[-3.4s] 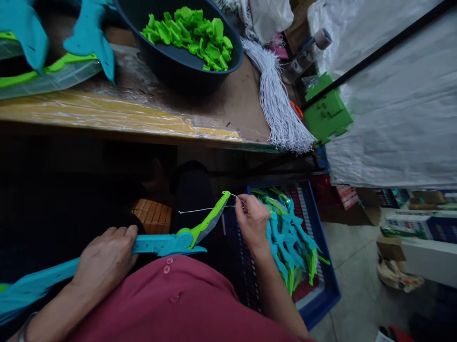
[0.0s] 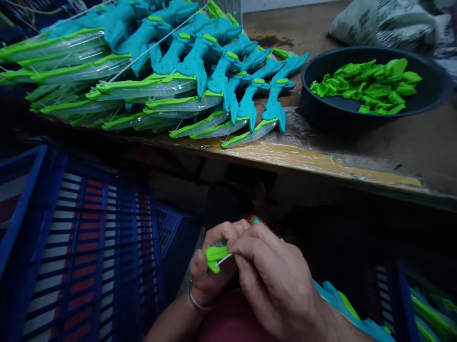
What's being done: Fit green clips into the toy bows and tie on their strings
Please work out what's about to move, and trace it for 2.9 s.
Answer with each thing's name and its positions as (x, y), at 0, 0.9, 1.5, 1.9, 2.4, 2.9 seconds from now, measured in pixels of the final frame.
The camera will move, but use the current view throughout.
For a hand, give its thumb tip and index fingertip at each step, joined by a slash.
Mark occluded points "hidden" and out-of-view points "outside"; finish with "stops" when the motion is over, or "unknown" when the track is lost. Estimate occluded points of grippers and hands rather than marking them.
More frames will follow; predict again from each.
teal and green toy bow: (321, 296) (337, 301) (336, 308) (332, 311) (334, 307) (335, 307)
white bow string: (224, 258) (370, 275) (378, 279) (380, 285) (371, 279) (372, 278)
left hand: (201, 250)/(230, 256) (230, 227)/(245, 224) (243, 233)/(247, 239) (243, 234)/(253, 243) (245, 225)/(248, 241) (248, 225)/(251, 239)
right hand: (241, 257)/(231, 265) (246, 237)/(237, 232) (266, 222)/(260, 229) (246, 233)/(257, 242) (251, 237)/(250, 247) (257, 229)/(253, 234)

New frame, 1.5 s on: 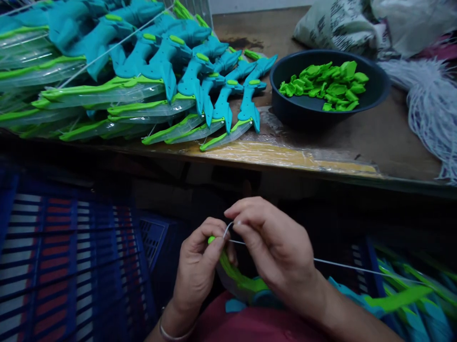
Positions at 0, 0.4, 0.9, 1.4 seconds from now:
right hand: (238, 224)/(232, 232) (221, 237)/(234, 244) (228, 240)/(228, 250) (234, 231)/(230, 236)

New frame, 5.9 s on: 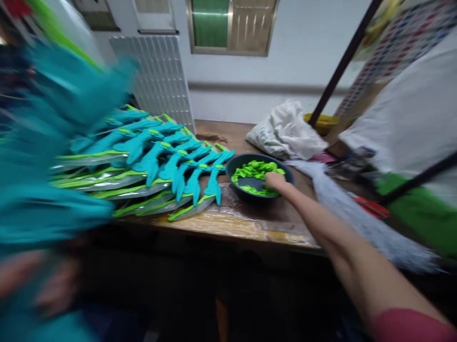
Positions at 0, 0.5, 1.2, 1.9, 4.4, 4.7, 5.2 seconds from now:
teal and green toy bow: hidden (180, 261) (180, 278) (186, 302) hidden (174, 307) outside
green plastic clip: hidden hidden (189, 286) (198, 304) hidden hidden hidden
green plastic clip: hidden hidden hidden hidden (263, 183) (222, 269) outside
right hand: (259, 182)/(262, 177) (258, 173)/(257, 174) (195, 294)/(194, 288) (200, 311)/(205, 282) (262, 178)/(267, 183) (234, 278)/(228, 277) outside

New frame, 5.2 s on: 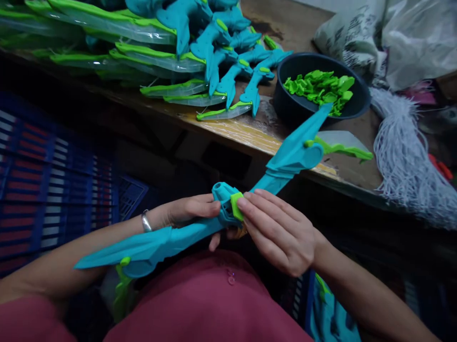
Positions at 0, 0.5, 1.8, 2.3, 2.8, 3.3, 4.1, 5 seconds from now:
teal and green toy bow: (225, 209) (229, 222) (228, 209) (217, 202) (223, 209) (225, 213) (220, 212) (220, 224)
green plastic clip: (236, 205) (237, 218) (235, 209) (221, 208) (224, 220) (224, 223) (220, 221) hidden
left hand: (222, 202)/(240, 225) (234, 228)/(240, 241) (244, 217)/(235, 232) (226, 220)/(217, 224) (228, 231)/(231, 227) (228, 229)/(240, 224) (222, 227)/(231, 212) (214, 227)/(231, 215)
right hand: (252, 236)/(242, 224) (254, 255)/(243, 239) (248, 237)/(242, 225) (231, 238)/(263, 201) (223, 233)/(233, 203) (223, 230)/(233, 208) (264, 216)/(263, 206) (396, 182)/(388, 180)

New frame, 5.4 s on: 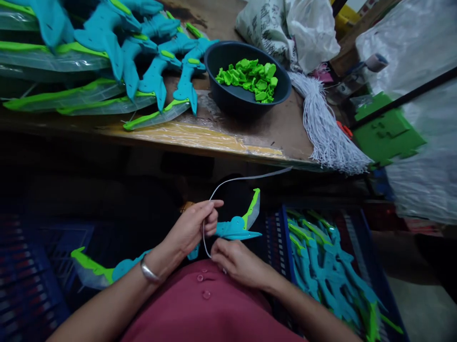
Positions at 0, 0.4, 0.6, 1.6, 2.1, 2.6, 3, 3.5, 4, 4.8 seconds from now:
teal and green toy bow: (193, 242) (193, 242) (193, 242) (191, 239) (192, 240) (191, 241) (193, 241) (199, 239) (213, 232) (228, 256)
green plastic clip: (192, 240) (191, 240) (191, 240) (189, 241) (191, 249) (192, 252) (194, 252) (199, 243) (213, 238) hidden
white bow string: (221, 184) (232, 212) (239, 224) (296, 217) (269, 190) (270, 188) (266, 188) (275, 197) (249, 208) (107, 268)
left hand: (219, 204)/(224, 208) (229, 242)/(231, 253) (229, 264)/(223, 279) (190, 222)/(186, 210) (194, 236)/(189, 224) (194, 238)/(188, 224) (196, 240)/(191, 224) (121, 214)/(94, 202) (54, 204)/(88, 207) (89, 259)/(114, 266)
right hand: (213, 249)/(214, 256) (250, 207)/(241, 202) (249, 206)/(244, 204) (340, 198)/(339, 197) (274, 192)/(270, 193) (273, 188)/(270, 189) (267, 187)/(268, 184) (274, 197)/(274, 202) unknown

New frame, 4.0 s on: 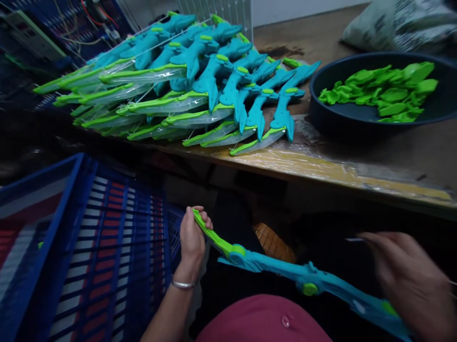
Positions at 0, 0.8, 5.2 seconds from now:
teal and green toy bow: (308, 280) (339, 331) (245, 236)
white bow string: (372, 272) (235, 279) (255, 263)
left hand: (192, 206)/(203, 210) (222, 263)/(230, 275) (252, 242)/(254, 242)

